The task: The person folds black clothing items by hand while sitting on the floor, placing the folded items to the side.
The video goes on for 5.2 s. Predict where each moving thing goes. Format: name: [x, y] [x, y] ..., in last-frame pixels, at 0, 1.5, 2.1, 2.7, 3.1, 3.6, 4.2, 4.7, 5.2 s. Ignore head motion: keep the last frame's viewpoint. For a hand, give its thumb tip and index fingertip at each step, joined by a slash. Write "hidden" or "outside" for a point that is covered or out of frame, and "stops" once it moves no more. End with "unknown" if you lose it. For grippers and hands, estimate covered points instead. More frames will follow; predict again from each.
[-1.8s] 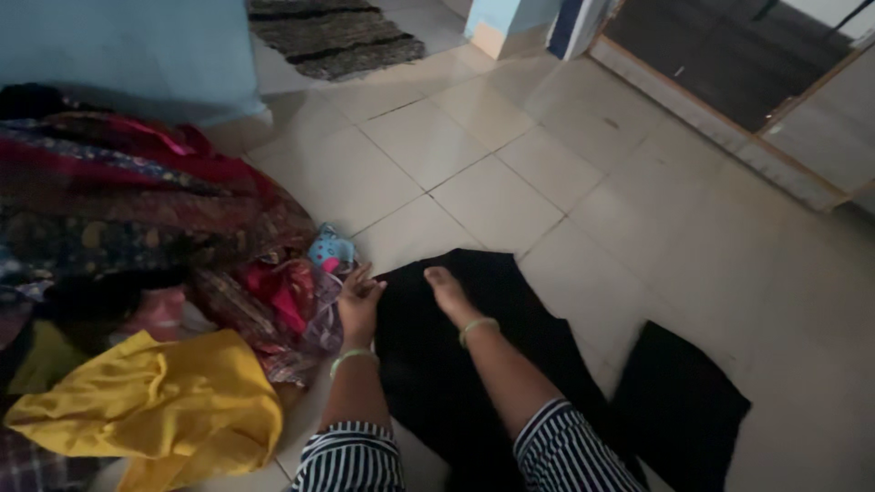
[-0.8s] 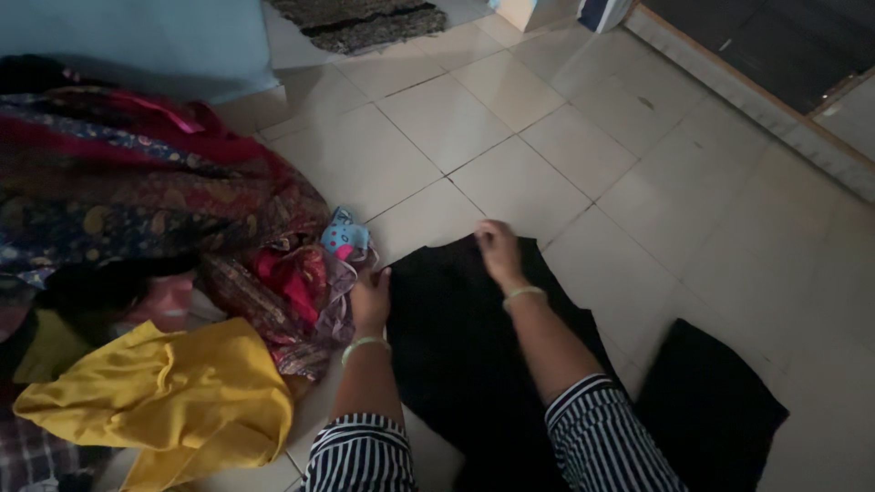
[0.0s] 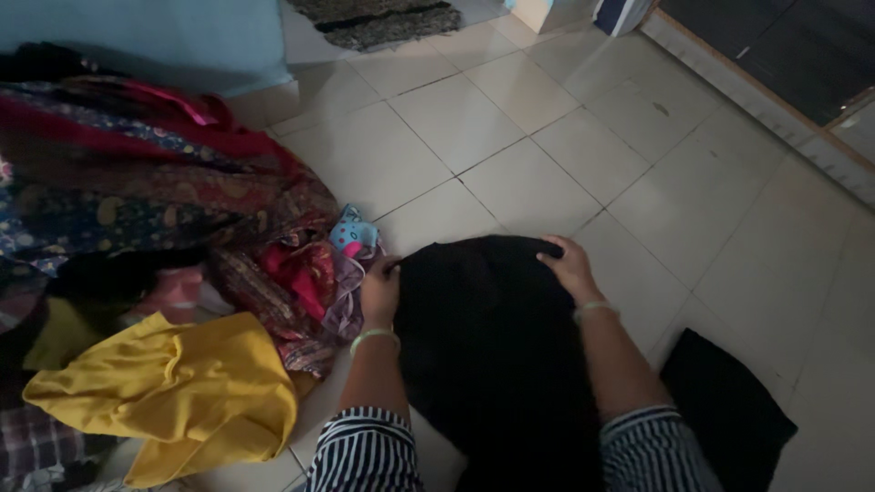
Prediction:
long black garment: [495, 355] [734, 479] outside [776, 458] [775, 390] [545, 382] [491, 338] [486, 333] [484, 335]
left hand: [398, 265]/[397, 256] outside outside unknown
right hand: [537, 254]/[542, 237] outside outside [572, 490]/[629, 442] [635, 454]/[703, 388] [579, 421]/[577, 398] [616, 408]/[606, 391] [606, 393]/[607, 381] [638, 395]/[642, 391]

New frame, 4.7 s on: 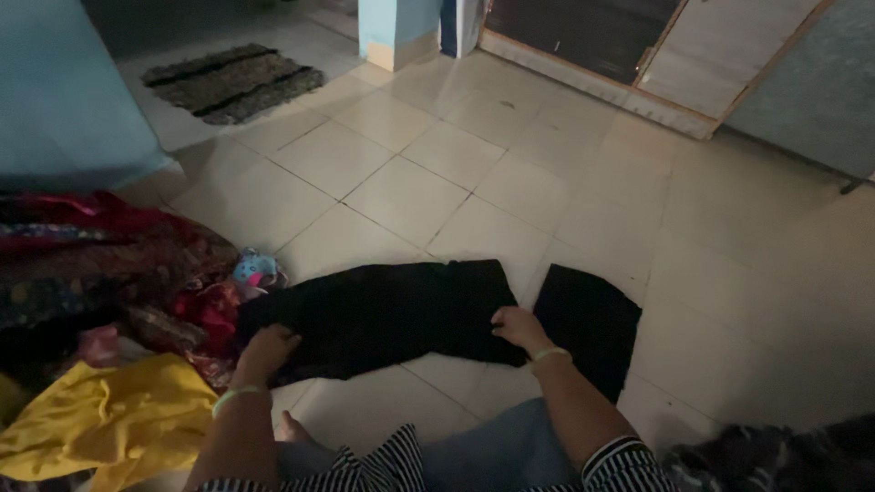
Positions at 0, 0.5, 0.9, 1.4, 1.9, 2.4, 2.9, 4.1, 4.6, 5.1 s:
long black garment: [386, 314] [386, 317] [386, 316] [385, 313] [382, 318] [377, 323] [376, 322] [373, 318] stops
left hand: [304, 334]/[296, 333] [302, 353]/[284, 346] [342, 368]/[338, 354] [350, 354]/[344, 359] [320, 355]/[313, 354] [254, 346]/[237, 342] [244, 348]/[241, 353] [264, 348]/[263, 346] [243, 326]/[245, 317] [233, 328]/[232, 310]
right hand: [495, 330]/[496, 321] [518, 322]/[525, 320] [500, 326]/[512, 304] [519, 352]/[509, 341] [508, 332]/[517, 319] [489, 353]/[488, 331] [451, 346]/[451, 322] [386, 346]/[382, 340] [351, 355]/[345, 339] [328, 346]/[332, 336]

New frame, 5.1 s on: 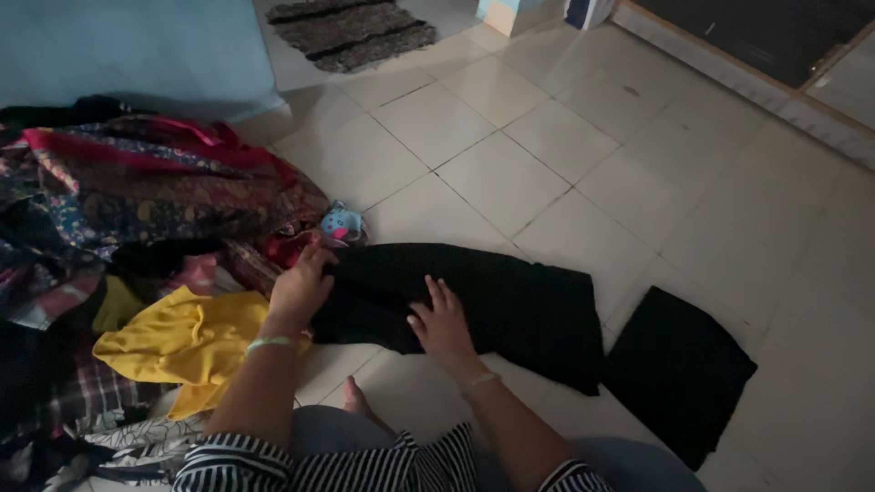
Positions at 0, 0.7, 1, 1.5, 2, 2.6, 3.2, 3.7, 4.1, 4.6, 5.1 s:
long black garment: [455, 301] [453, 304] [451, 304] [454, 303] [452, 307] [449, 307] [446, 307] [446, 305] [448, 306] [447, 289] [485, 316]
left hand: [329, 278]/[332, 261] [315, 316]/[320, 319] [313, 316]/[318, 313] [338, 308]/[355, 290] [330, 305]/[333, 297] [405, 320]/[395, 279] [401, 324]/[384, 280] [355, 338]/[369, 303] [345, 306]/[347, 300] [360, 297]/[357, 291] [329, 265]/[344, 251]
right hand: [412, 319]/[416, 309] [418, 339]/[414, 317] [469, 318]/[469, 314] [477, 344]/[479, 337] [480, 331]/[476, 329] [446, 320]/[455, 291] [444, 310]/[464, 280] [537, 313]/[532, 312] [556, 389]/[559, 368] [591, 313]/[588, 303] [682, 287]/[670, 285]

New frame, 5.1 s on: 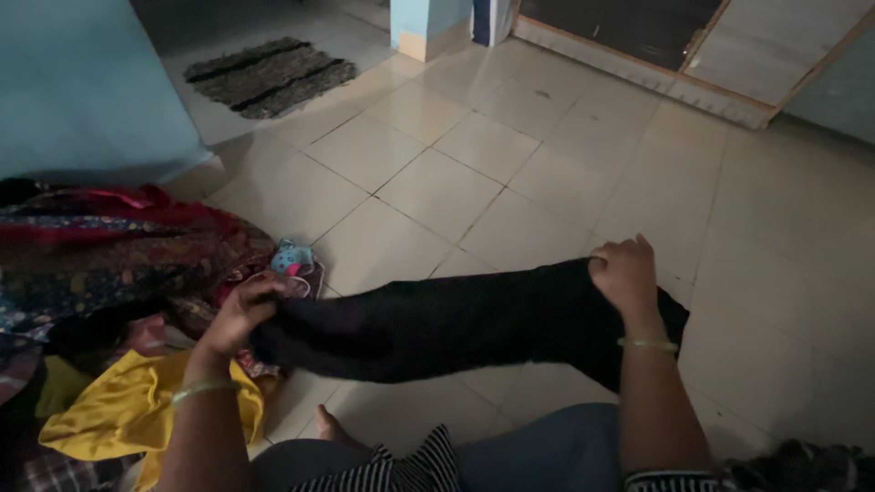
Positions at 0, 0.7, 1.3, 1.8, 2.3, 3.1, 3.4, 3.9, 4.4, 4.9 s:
long black garment: [435, 325] [433, 347] [440, 343] [436, 341] [432, 343] [427, 342] stops
left hand: [272, 311]/[286, 294] [331, 331]/[321, 308] [319, 315]/[316, 301] [396, 350]/[396, 315] [360, 317]/[354, 311] [310, 323]/[303, 323] [306, 320]/[305, 300] [304, 322]/[303, 300] [392, 313]/[379, 319] [384, 295]/[378, 280]
right hand: [601, 258]/[592, 259] [540, 299]/[544, 283] [546, 318]/[549, 299] [470, 343]/[469, 311] [467, 331]/[475, 307] [454, 291]/[447, 290] [449, 301]/[442, 293] [448, 299]/[449, 290] [437, 327]/[441, 290] [440, 322]/[442, 286]

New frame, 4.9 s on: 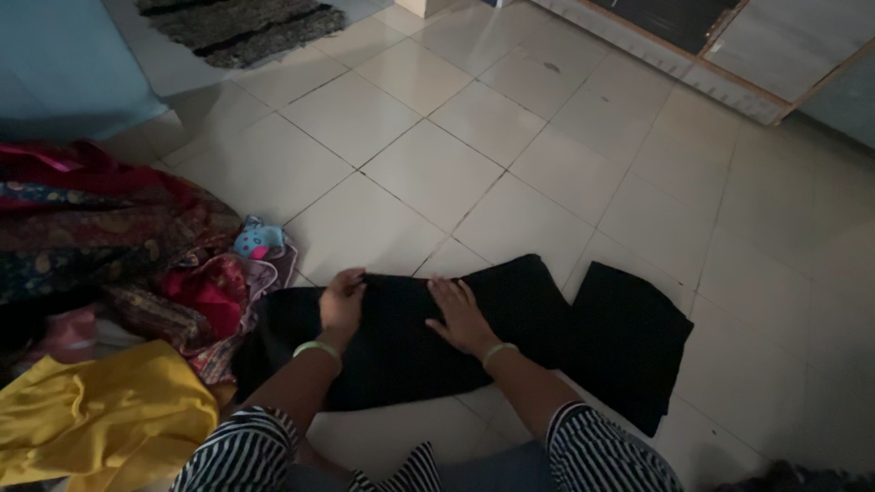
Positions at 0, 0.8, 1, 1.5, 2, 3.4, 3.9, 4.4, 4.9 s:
long black garment: [407, 339] [409, 338] [428, 324] [416, 319] stops
left hand: [365, 287]/[359, 270] [379, 342]/[382, 303] [339, 324]/[339, 287] [267, 328]/[265, 323] [270, 320]/[253, 317] [308, 281]/[299, 279] [291, 286]/[283, 284] [265, 294]/[260, 295] [265, 296]/[261, 294]
right hand: [426, 321]/[431, 281] [430, 324]/[430, 288] [447, 307]/[458, 276] [424, 331]/[428, 295] [429, 331]/[431, 295] [392, 294]/[386, 287] [394, 255]/[396, 239] [366, 307]/[361, 282] [403, 283]/[372, 268]

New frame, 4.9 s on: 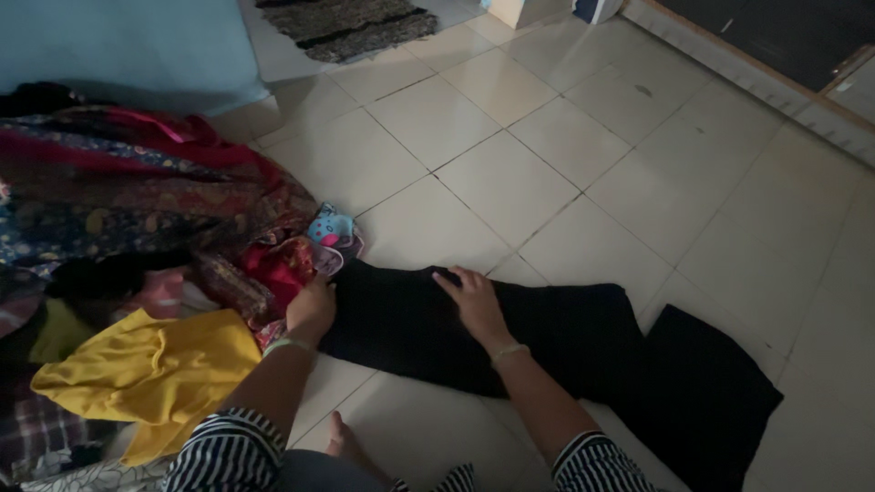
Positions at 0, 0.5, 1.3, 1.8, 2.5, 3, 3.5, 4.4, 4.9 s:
left hand: [330, 285]/[326, 282] [349, 284]/[338, 268] [330, 297]/[321, 288] [326, 270]/[314, 258] [525, 415]/[513, 389] [544, 441]/[543, 396] [550, 444]/[538, 400] [554, 441]/[538, 399] [540, 442]/[527, 405]
right hand: [465, 296]/[437, 276] [475, 297]/[471, 284] [432, 310]/[438, 279] [537, 297]/[547, 278] [654, 363]/[652, 362] [644, 378]/[650, 364] [564, 348]/[571, 319] [521, 351]/[527, 314] [514, 343]/[536, 312]

